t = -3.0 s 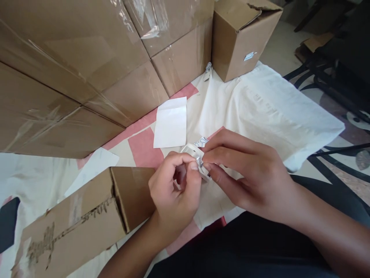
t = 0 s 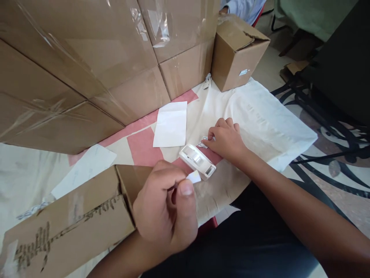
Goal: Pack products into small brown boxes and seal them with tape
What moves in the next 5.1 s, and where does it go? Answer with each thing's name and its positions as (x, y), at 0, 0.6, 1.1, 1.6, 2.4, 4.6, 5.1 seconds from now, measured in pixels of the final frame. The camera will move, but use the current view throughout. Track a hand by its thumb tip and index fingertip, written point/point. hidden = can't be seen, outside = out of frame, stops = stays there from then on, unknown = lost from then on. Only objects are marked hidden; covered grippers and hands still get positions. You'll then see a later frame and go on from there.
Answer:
brown cardboard box with torn markings: (78, 222) (78, 222) (78, 222) (94, 215) (92, 213) (284, 102) (250, 74)
blue-bordered white label: hidden (206, 184) (181, 215) (150, 180) (141, 183) hidden hidden
right hand: (205, 139)/(212, 140) (209, 189)/(214, 187) (189, 201)/(193, 213) (156, 180)/(152, 184) (162, 207)/(143, 197) (279, 128)/(333, 111) unknown

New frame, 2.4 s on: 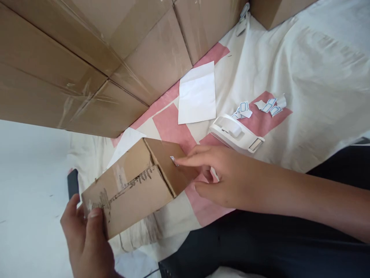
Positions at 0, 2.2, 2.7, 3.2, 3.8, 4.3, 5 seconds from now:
brown cardboard box with torn markings: (136, 185) outside outside stops
small brown cardboard box: hidden hidden (49, 123) (49, 123) (39, 120) (4, 167) (127, 227)
purple tissue pack: hidden hidden (57, 140) (57, 140) (40, 142) outside (156, 236)
blue-bordered white label: (173, 160) hidden hidden hidden hidden hidden outside
right hand: (199, 185)/(177, 174) outside unknown

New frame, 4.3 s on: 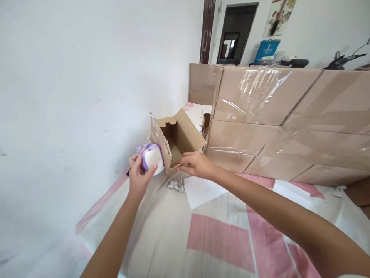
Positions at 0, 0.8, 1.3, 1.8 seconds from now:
small brown cardboard box: (177, 143) outside (281, 262) outside
purple tissue pack: (151, 158) outside outside outside
left hand: (156, 163)/(146, 150) outside outside outside
right hand: (178, 168)/(176, 165) outside outside outside

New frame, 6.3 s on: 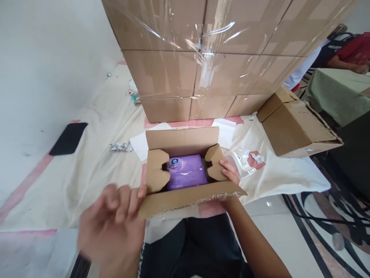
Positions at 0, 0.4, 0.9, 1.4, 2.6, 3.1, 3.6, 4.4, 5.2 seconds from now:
small brown cardboard box: (188, 174) (190, 166) (188, 161) (186, 164) (164, 169) stops
purple tissue pack: (186, 171) (186, 171) (186, 171) (182, 156) stops
right hand: (223, 187)/(222, 172) (217, 186)/(221, 171) (215, 182)/(221, 165) (221, 159)/(219, 137) (267, 171)/(259, 169) (252, 162)/(247, 164) (246, 161)/(247, 169) (254, 165)/(256, 173) (253, 174)/(259, 187)

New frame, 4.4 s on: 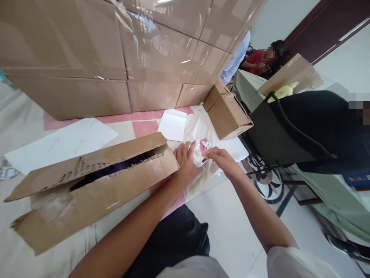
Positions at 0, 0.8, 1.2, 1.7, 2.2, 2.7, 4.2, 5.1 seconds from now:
strip of clear tape: hidden hidden hidden hidden hidden hidden (205, 162) (210, 169)
left hand: (200, 163)/(195, 142) (201, 162)/(195, 142) (202, 162)/(196, 143) (201, 163)/(195, 143) (202, 162)/(195, 143) (202, 163)/(196, 143) (204, 163)/(195, 143) (206, 170)/(208, 159)
right hand: (204, 153)/(206, 160) (204, 161)/(210, 171) (203, 161)/(209, 172) (203, 161)/(209, 171) (203, 161)/(208, 172) (202, 161)/(209, 171) (204, 164)/(205, 171) (216, 173)/(212, 179)

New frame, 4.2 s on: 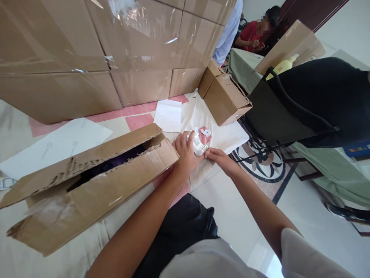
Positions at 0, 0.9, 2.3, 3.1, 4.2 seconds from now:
small brown cardboard box: (95, 185) (95, 185) (114, 181) (119, 169) (114, 175)
strip of clear tape: (205, 150) (211, 155) (75, 203) (76, 191) (76, 191)
left hand: (205, 151)/(194, 132) (207, 157)/(208, 145) (53, 228)/(48, 230) (68, 184)/(53, 157) (54, 195)/(38, 175)
right hand: (204, 152)/(207, 158) (218, 159)/(215, 165) (116, 175)/(102, 154) (116, 173)/(106, 153) (122, 173)/(117, 161)

